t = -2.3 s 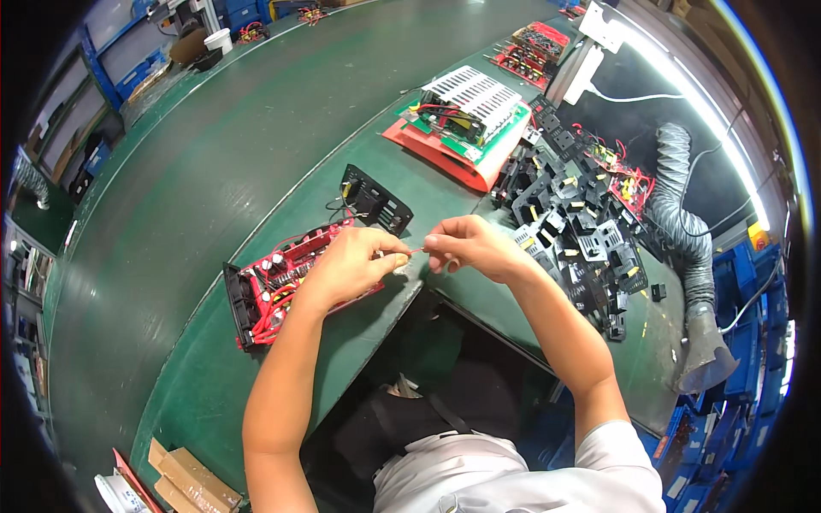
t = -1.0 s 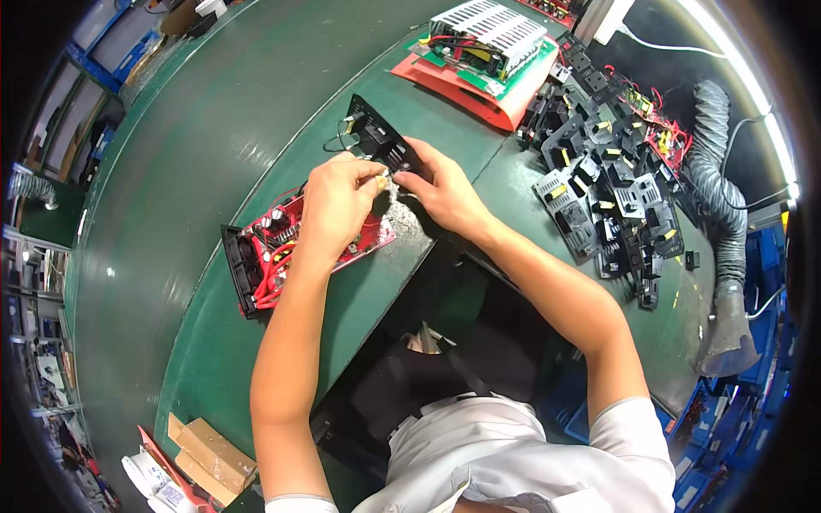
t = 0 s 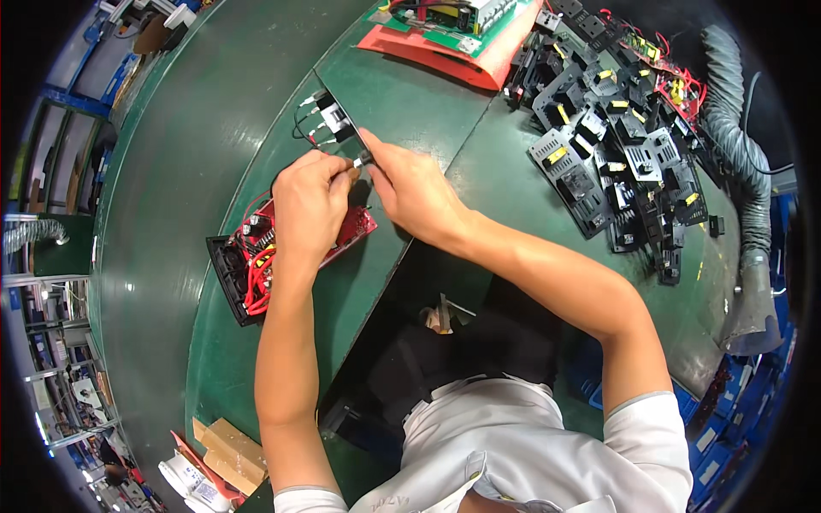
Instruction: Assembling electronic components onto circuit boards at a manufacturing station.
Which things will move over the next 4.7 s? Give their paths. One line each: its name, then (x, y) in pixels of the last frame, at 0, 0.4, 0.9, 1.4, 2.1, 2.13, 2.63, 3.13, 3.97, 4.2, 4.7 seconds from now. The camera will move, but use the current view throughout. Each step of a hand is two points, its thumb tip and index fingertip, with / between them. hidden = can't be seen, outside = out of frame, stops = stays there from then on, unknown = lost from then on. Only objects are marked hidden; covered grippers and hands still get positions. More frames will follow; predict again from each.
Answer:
left hand: (352, 173)/(347, 164) (325, 138)/(327, 119) (299, 114)/(349, 116) (364, 173)/(370, 155) (364, 169)/(366, 156) (364, 169)/(366, 156) (365, 173)/(365, 160) (345, 167)/(345, 151) (354, 171)/(351, 162) stops
right hand: (375, 170)/(363, 130) (384, 157)/(371, 121) (356, 174)/(361, 185) (388, 159)/(389, 165) (377, 142)/(382, 164) (378, 140)/(383, 163) (381, 164)/(383, 179) (377, 148)/(398, 108) (377, 166)/(364, 129) stops

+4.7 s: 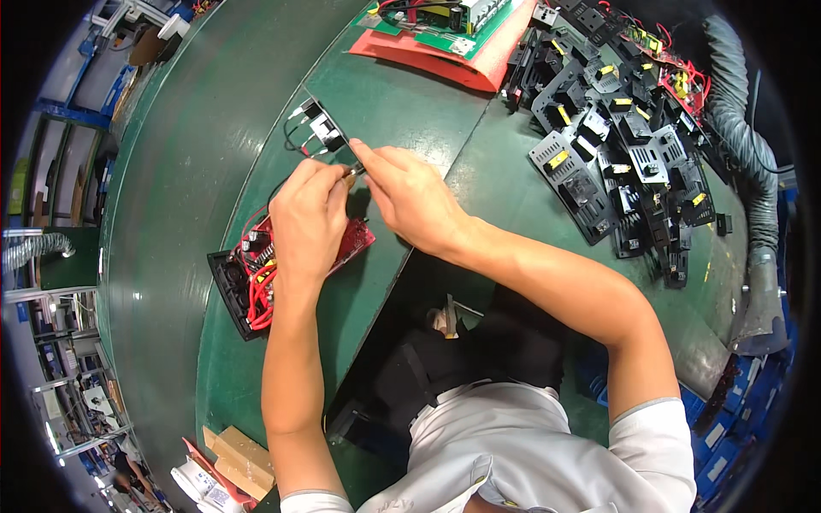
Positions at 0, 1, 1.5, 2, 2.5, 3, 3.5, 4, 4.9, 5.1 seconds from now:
black end panel with wired socket: (330, 130) (316, 140) (345, 139) (326, 154) (256, 156) stops
left hand: (343, 180)/(342, 172) (280, 227)/(258, 186) (334, 177)/(327, 169) (254, 186)/(257, 167) (247, 209)/(251, 183) (258, 212)/(247, 174) (260, 230)/(260, 205) (254, 215)/(254, 178) (247, 199)/(250, 166) (252, 211)/(247, 168)
right hand: (371, 180)/(353, 141) (395, 159)/(398, 139) (435, 123)/(433, 88) (442, 123)/(434, 87) (393, 118)/(397, 74) (272, 194)/(262, 180) (276, 192)/(266, 185) (281, 173)/(269, 169) (262, 203)/(267, 208) (264, 199)/(272, 200)

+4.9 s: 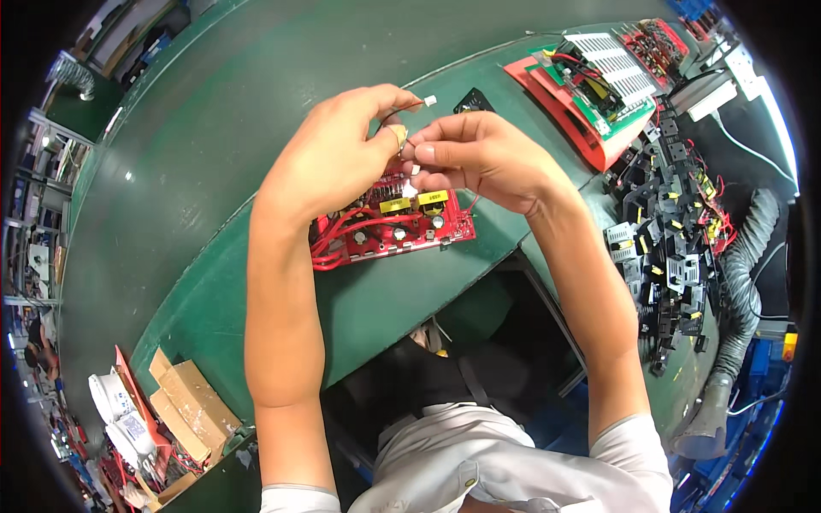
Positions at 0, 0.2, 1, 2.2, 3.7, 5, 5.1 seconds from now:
red circuit board assembly: (387, 221) (387, 221) (387, 221) (390, 204) (397, 205) (398, 217) (398, 217)
left hand: (396, 130)/(408, 103) (398, 144)/(408, 102) (406, 175)/(398, 116) (404, 242)/(396, 193) (413, 238)/(406, 190) (404, 208)/(419, 151) (408, 212)/(419, 139)
right hand: (421, 144)/(411, 150) (420, 141)/(417, 146) (415, 152)/(421, 157) (439, 180)/(432, 167) (432, 180)/(424, 170) (435, 166)/(430, 164) (433, 165)/(428, 165)

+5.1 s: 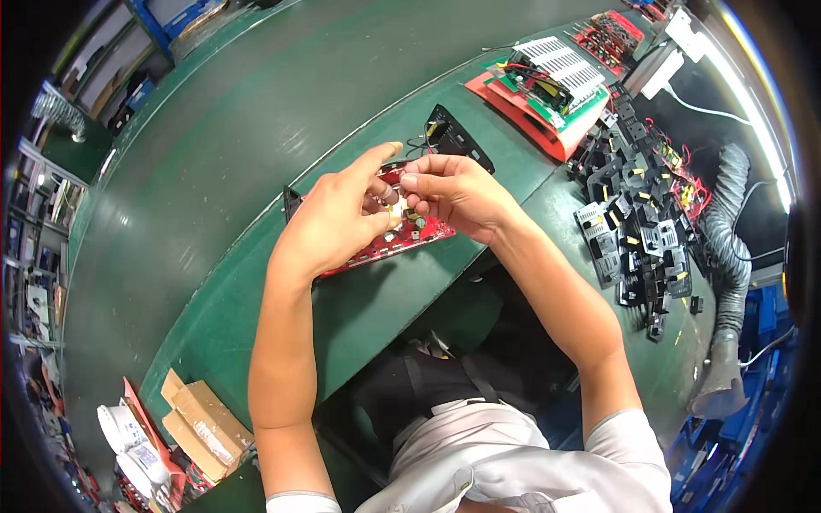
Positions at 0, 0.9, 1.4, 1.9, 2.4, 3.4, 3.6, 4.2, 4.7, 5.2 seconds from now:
left hand: (391, 217)/(394, 155) (394, 212)/(398, 147) (389, 225)/(402, 151) (403, 224)/(404, 151) (377, 207)/(386, 161) (400, 206)/(389, 143) (399, 208)/(389, 145) (404, 204)/(386, 142) (396, 206)/(394, 139) (383, 240)/(386, 196)
right hand: (408, 176)/(404, 176) (402, 179)/(401, 187) (409, 181)/(409, 187) (406, 182)/(405, 190) (410, 193)/(413, 199) (392, 160)/(404, 172) (388, 164)/(397, 177) (394, 167)/(391, 173) (406, 184)/(408, 187) (412, 176)/(413, 171)

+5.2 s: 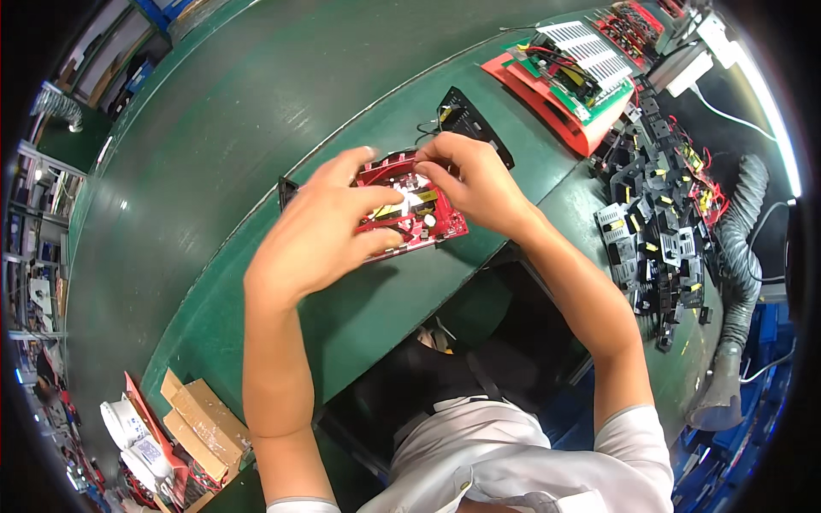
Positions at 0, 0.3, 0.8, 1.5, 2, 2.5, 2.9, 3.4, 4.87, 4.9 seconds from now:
red circuit board assembly: (387, 205) (384, 206) (375, 205) (377, 207) (379, 207) (381, 208) (383, 212) (374, 206) (138, 297) (138, 297)
left hand: (388, 239)/(393, 190) (398, 243)/(384, 184) (402, 241)/(386, 186) (403, 240)/(389, 188) (404, 237)/(394, 186) (412, 236)/(401, 195) (383, 219)/(377, 167) (314, 212)/(294, 156) (307, 127)/(293, 103) (308, 129)/(295, 105)
right hand: (421, 166)/(423, 160) (425, 175)/(424, 166) (427, 184)/(425, 175) (428, 183)/(425, 176) (425, 180)/(426, 174) (420, 178)/(421, 173) (461, 191)/(458, 170) (557, 351)/(574, 340) (630, 373)/(619, 360) (640, 366)/(634, 354)

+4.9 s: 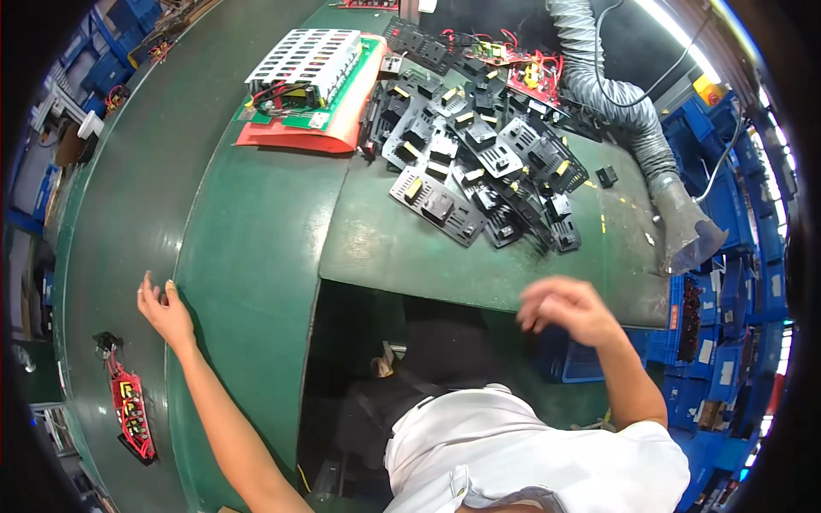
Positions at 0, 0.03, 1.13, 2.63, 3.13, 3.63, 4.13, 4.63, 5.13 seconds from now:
black vented plastic panel: (561, 222) (561, 222) (559, 216) (405, 129) (405, 129) (405, 129) hidden hidden hidden
black vented plastic panel: (526, 215) (526, 215) (526, 215) (526, 215) (538, 202) (457, 105) hidden hidden hidden
left hand: (165, 282)/(145, 271) (166, 282)/(147, 271) (157, 303)/(152, 280) (162, 300)/(156, 279) (170, 304)/(162, 280) (178, 302)/(169, 277) (160, 288)/(153, 275) (139, 276)/(134, 264) (152, 287)/(145, 290)
right hand: (541, 303)/(524, 297) (551, 287)/(539, 279) (557, 232)/(582, 204) (482, 192)/(488, 152) (552, 231)/(545, 185) (485, 132)/(488, 99) (605, 245)/(617, 231) (567, 244)/(588, 225) (543, 232)/(555, 217)

